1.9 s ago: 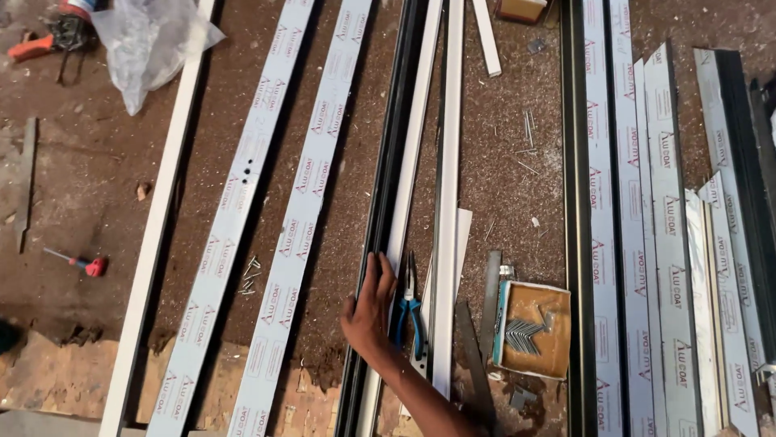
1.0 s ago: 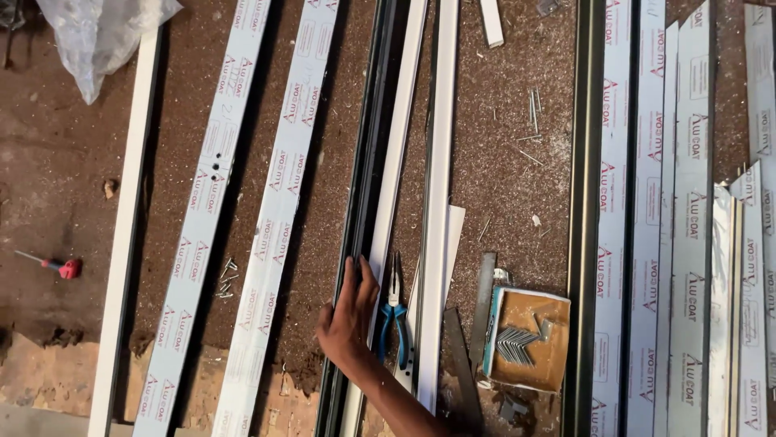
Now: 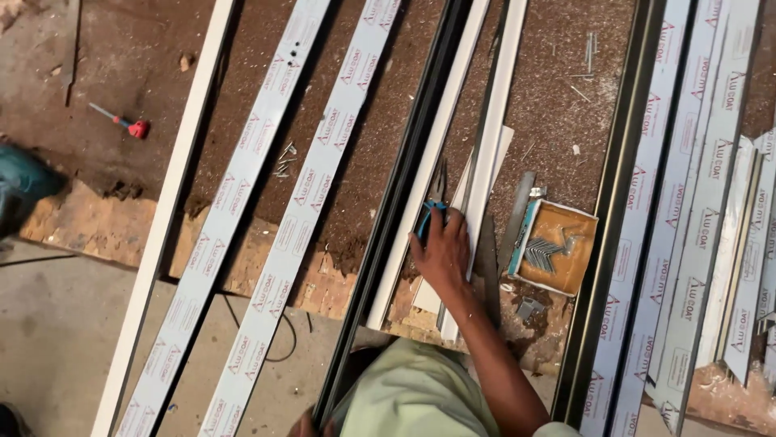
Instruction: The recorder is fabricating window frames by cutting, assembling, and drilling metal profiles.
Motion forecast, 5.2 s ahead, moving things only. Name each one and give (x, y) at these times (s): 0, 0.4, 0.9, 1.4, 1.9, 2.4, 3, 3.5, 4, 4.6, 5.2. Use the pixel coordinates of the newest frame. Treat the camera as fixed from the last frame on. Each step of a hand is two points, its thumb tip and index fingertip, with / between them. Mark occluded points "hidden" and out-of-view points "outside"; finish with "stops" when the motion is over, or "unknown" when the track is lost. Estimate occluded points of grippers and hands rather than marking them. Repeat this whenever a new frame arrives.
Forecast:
long black aluminium profile: (403, 176) (393, 195) (372, 233) (308, 309) (284, 368) (275, 395) (257, 419) outside outside outside outside
blue-handled long-nose pliers: (435, 204) (435, 204) (424, 206) (423, 252) outside outside outside outside outside outside outside
left hand: (338, 400)/(319, 383) (341, 383)/(322, 359) (314, 427)/(296, 413) outside outside outside outside outside outside outside outside
right hand: (412, 236)/(436, 208) (433, 253)/(459, 227) (409, 237)/(430, 203) (421, 266)/(423, 259) outside outside outside outside outside outside outside

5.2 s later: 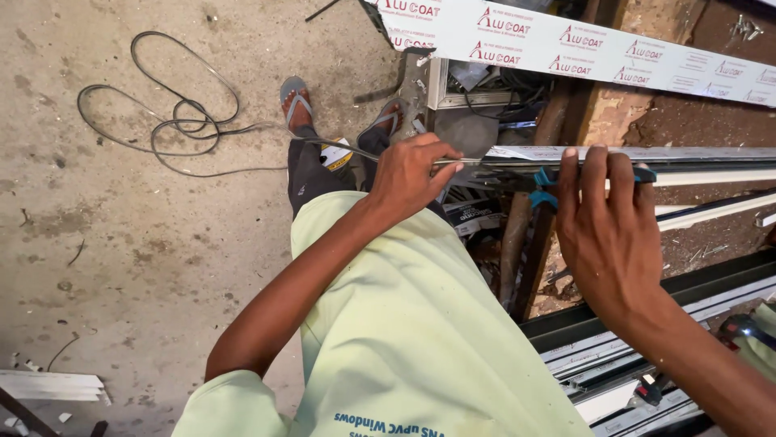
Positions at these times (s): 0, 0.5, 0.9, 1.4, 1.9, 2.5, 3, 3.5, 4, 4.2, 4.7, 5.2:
long black aluminium profile: (673, 159) (655, 164) (632, 168) (627, 168) (619, 167) (615, 167) (639, 170) (637, 170) (648, 175) (664, 174) (652, 155) (644, 149)
blue-handled long-nose pliers: (542, 185) (510, 168) (494, 163) (479, 164) (482, 165) (473, 169) (485, 166) (480, 164) (486, 156) (493, 154) (552, 135) (507, 147)
long black rubber gasket strip: (192, 121) (190, 128) (187, 131) (180, 133) (170, 135) (164, 134) (166, 135) (159, 136) (161, 142) (167, 140) (210, 120) (258, 107)
left hand: (458, 168)/(455, 158) (461, 167)/(455, 161) (461, 166)/(455, 161) (459, 167)/(453, 163) (456, 166)/(450, 161) (453, 168)/(447, 162) (454, 168)/(449, 164) (453, 169)/(446, 164) (451, 166)/(445, 163) (450, 160)/(443, 159) (480, 161)/(472, 156) (442, 148)/(446, 151)
right hand: (573, 209)/(576, 151) (540, 191)/(535, 135) (525, 183)/(520, 135) (514, 181)/(511, 135) (520, 176)/(522, 139) (508, 168)/(518, 142) (532, 157)/(541, 152) (524, 164)/(521, 139) (536, 145)/(539, 131) (549, 148)/(532, 121) (521, 166)/(552, 148) (503, 156)/(513, 137)

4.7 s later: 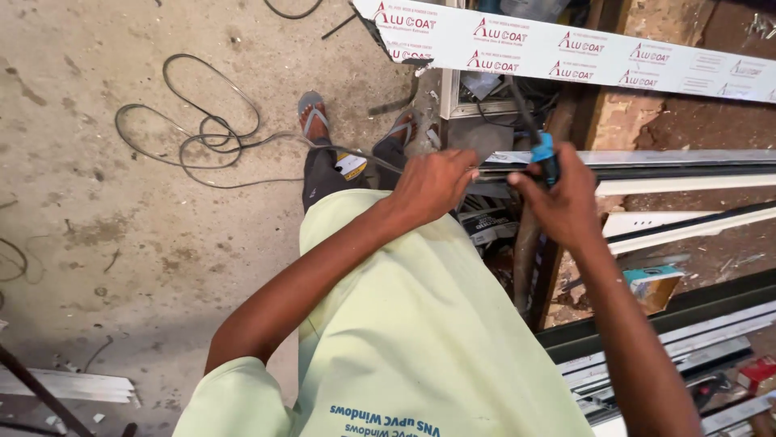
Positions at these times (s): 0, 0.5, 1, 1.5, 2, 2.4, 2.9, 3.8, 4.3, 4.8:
long black aluminium profile: (643, 164) (637, 158) (641, 158) (677, 168) (645, 168) (633, 167) (673, 166) (691, 196) (699, 197) outside
blue-handled long-nose pliers: (542, 146) (482, 162) (589, 157) (666, 235) (665, 215) stops
long black rubber gasket strip: (218, 137) (228, 133) (246, 133) stops
left hand: (473, 172)/(466, 167) (437, 159)/(442, 162) (427, 170)/(423, 138) (532, 172)/(541, 165) (528, 167)/(537, 159) (530, 161)/(538, 154) (499, 193)/(495, 162) (580, 167)/(566, 170) (578, 162)/(567, 163) (623, 189)/(639, 161)
right hand: (514, 176)/(545, 158) (497, 167)/(505, 148) (572, 156)/(585, 153) (661, 241)/(695, 248) (606, 160)/(634, 151) (613, 162)/(631, 146) (539, 177)/(559, 168) (596, 168)/(592, 166) (600, 169)/(594, 165) (756, 182)/(747, 189)

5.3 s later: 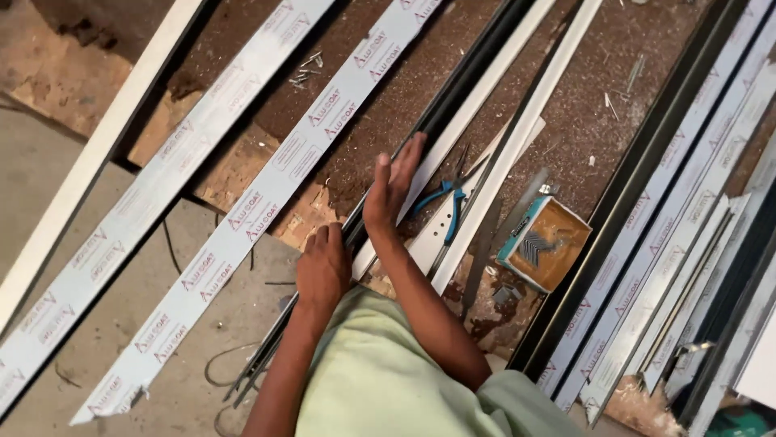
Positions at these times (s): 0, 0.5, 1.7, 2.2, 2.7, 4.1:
long black aluminium profile: (424, 131) (430, 122) (367, 193) (354, 215) (361, 206) (354, 226)
left hand: (348, 245)/(339, 235) (352, 242)/(339, 232) (336, 243)/(328, 222) (339, 233)/(328, 216) (340, 233)/(332, 217) (337, 240)/(328, 225)
right hand: (386, 159)/(421, 134) (390, 157)/(420, 132) (422, 131)/(437, 107) unknown

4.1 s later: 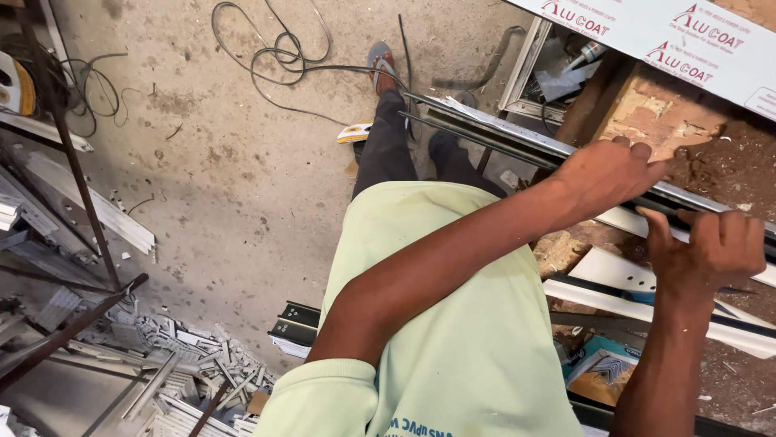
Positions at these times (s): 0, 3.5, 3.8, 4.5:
long black aluminium profile: (661, 200) hidden (362, 336) outside

